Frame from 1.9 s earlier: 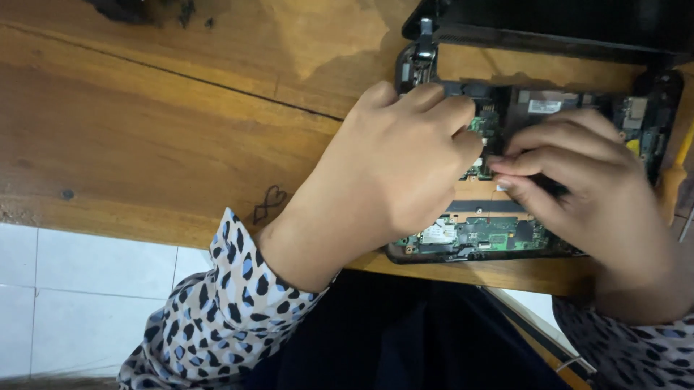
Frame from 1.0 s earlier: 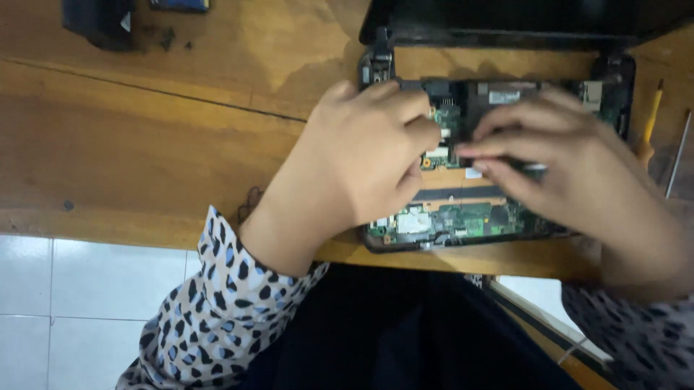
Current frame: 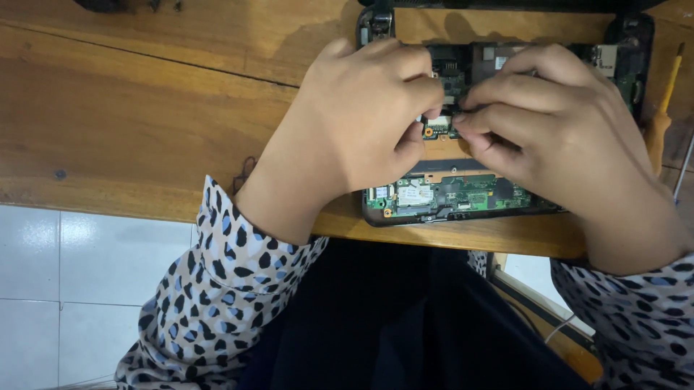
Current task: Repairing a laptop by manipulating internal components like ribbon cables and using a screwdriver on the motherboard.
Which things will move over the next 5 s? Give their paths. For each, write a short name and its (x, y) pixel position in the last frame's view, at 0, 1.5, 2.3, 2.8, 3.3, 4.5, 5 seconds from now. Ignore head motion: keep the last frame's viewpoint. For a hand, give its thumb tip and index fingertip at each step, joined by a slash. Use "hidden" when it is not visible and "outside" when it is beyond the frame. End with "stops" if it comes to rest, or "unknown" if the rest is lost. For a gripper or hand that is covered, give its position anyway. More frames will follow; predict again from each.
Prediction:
left hand: (416, 120)/(421, 117) (420, 132)/(422, 116) (451, 133)/(463, 120) (453, 126)/(456, 125) (467, 112)/(460, 136) (457, 117)/(442, 143) (413, 170)/(436, 171)
right hand: (462, 117)/(471, 123) (498, 146)/(465, 135) (521, 149)/(497, 121) (506, 144)/(482, 132) (572, 142)/(540, 117) (555, 142)/(531, 130) (554, 141)/(530, 132)

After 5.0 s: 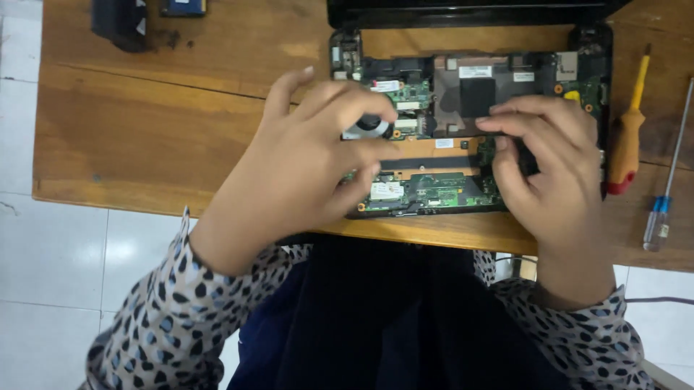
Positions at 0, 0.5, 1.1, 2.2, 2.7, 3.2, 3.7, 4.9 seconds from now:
left hand: (371, 160)/(391, 161) (352, 141)/(362, 161) (370, 145)/(387, 163) (363, 154)/(357, 163) (381, 166)/(364, 186) (355, 148)/(374, 157) (354, 143)/(370, 140) (381, 173)/(399, 174)
right hand: (508, 134)/(484, 127) (526, 131)/(504, 127) (534, 152)/(515, 153) (503, 163)/(507, 153) (498, 164)/(505, 154) (490, 165)/(500, 150) (483, 168)/(501, 151) (484, 165)/(500, 151)

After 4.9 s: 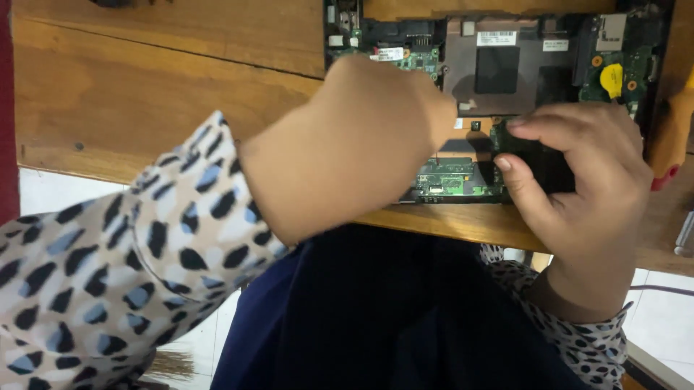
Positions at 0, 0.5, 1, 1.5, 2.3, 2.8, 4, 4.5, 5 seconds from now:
thin black antenna wire with gold connector: hidden (372, 135) hidden hidden (391, 155) (384, 157) (382, 155) (383, 157) hidden
left hand: (379, 151)/(399, 153) (315, 130)/(342, 157) (332, 124)/(340, 153) (374, 144)/(355, 150) (368, 129)/(366, 140) (369, 145)/(364, 144) (359, 139)/(338, 158) (366, 140)/(340, 156) (325, 131)/(352, 140)
right hand: (497, 147)/(518, 131) (497, 147)/(514, 134) (498, 142)/(518, 129) (497, 144)/(513, 134) (393, 154)/(397, 157) (386, 153)/(391, 160) (501, 138)/(549, 137) (496, 142)/(546, 140) (494, 142)/(549, 141)

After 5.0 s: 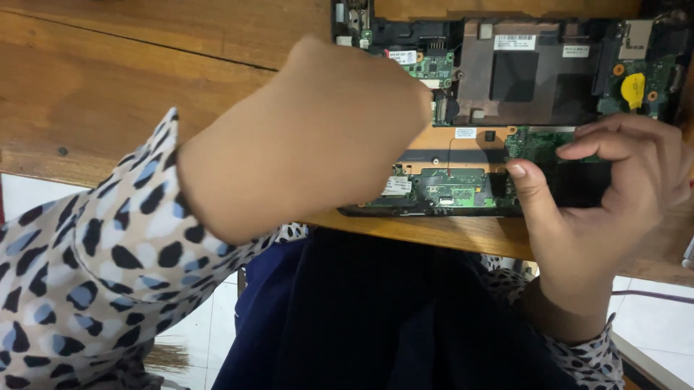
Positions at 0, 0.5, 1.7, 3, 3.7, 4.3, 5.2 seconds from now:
thin black antenna wire with gold connector: hidden hidden (379, 142) (382, 140) (390, 164) (392, 156) (400, 165)
left hand: (331, 137)/(361, 147) (349, 143)/(382, 161) (401, 213)/(380, 161) (394, 202)/(386, 168) (365, 157)/(407, 120) (331, 133)/(360, 161) (360, 141)/(380, 150)
right hand: (510, 150)/(568, 150) (508, 149)/(566, 154) (512, 152)/(561, 153) (504, 154)/(554, 155) (505, 152)/(549, 164) stops

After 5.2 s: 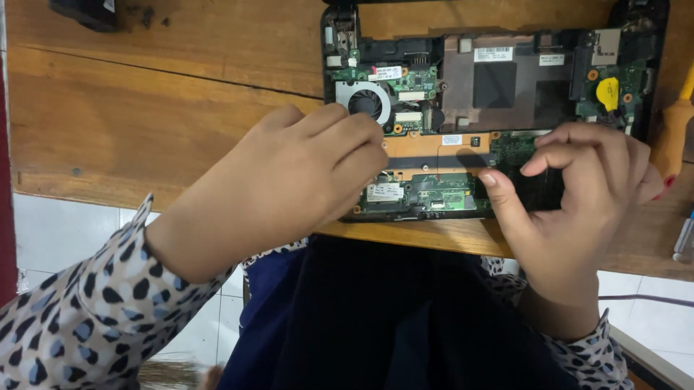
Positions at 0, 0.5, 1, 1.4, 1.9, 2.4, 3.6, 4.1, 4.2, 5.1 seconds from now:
left hand: (345, 153)/(363, 160) (338, 154)/(363, 160) (345, 138)/(354, 166) (331, 139)/(349, 174) (329, 148)/(351, 170) (335, 175)/(362, 168) (341, 178)/(349, 168) (336, 183)/(360, 168) (334, 182)/(356, 166) (341, 160)/(345, 170)
right hand: (482, 165)/(529, 170) (481, 168)/(530, 173) (473, 164)/(534, 177) (466, 173)/(533, 178) (467, 177)/(532, 183) (466, 181)/(523, 188) (460, 180)/(507, 195) (461, 179)/(514, 189) (463, 179)/(517, 186) (461, 178)/(517, 184)

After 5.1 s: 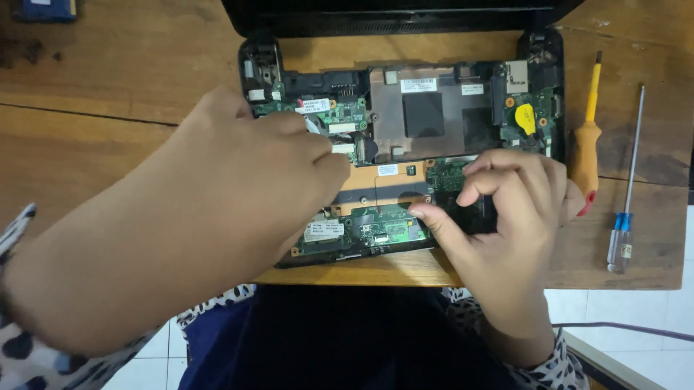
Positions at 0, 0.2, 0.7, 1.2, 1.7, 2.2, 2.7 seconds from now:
thin black antenna wire with gold connector: hidden hidden hidden hidden (309, 192) (312, 201) (320, 202)
left hand: (282, 193)/(286, 203) (252, 186)/(268, 224) (277, 198)/(291, 226) (267, 206)/(302, 201) (286, 223)/(308, 221) (281, 197)/(300, 214) (282, 197)/(304, 188)
right hand: (409, 203)/(464, 205) (409, 203)/(464, 204) (407, 202)/(462, 199) (423, 199)/(466, 203) stops

